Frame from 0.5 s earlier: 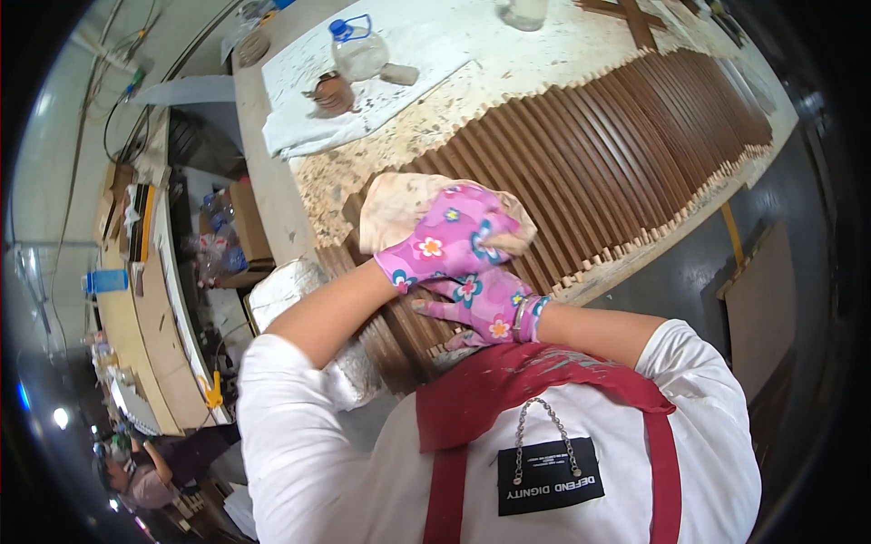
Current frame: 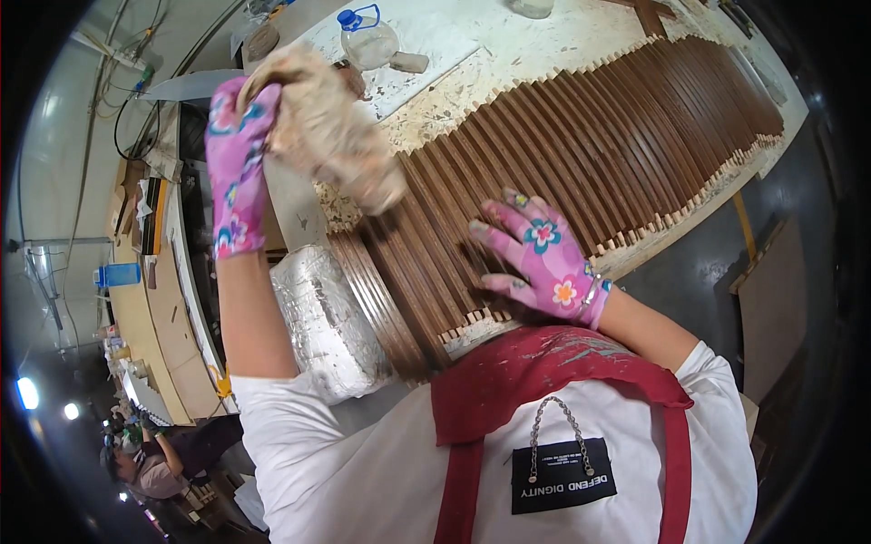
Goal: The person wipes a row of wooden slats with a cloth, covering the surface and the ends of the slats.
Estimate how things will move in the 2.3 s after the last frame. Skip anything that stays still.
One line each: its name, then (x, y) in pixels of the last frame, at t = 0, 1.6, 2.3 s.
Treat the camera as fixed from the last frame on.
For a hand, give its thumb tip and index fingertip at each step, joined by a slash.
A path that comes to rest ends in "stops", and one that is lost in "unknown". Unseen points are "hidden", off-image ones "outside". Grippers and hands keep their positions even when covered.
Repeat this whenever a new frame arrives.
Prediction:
stained beige cloth: (327, 129) (377, 219) (375, 166)
left hand: (281, 87)/(265, 68) (480, 299)/(434, 267) (479, 298)/(431, 267)
right hand: (482, 286)/(468, 230) (403, 243)/(411, 230) (371, 211)/(379, 203)

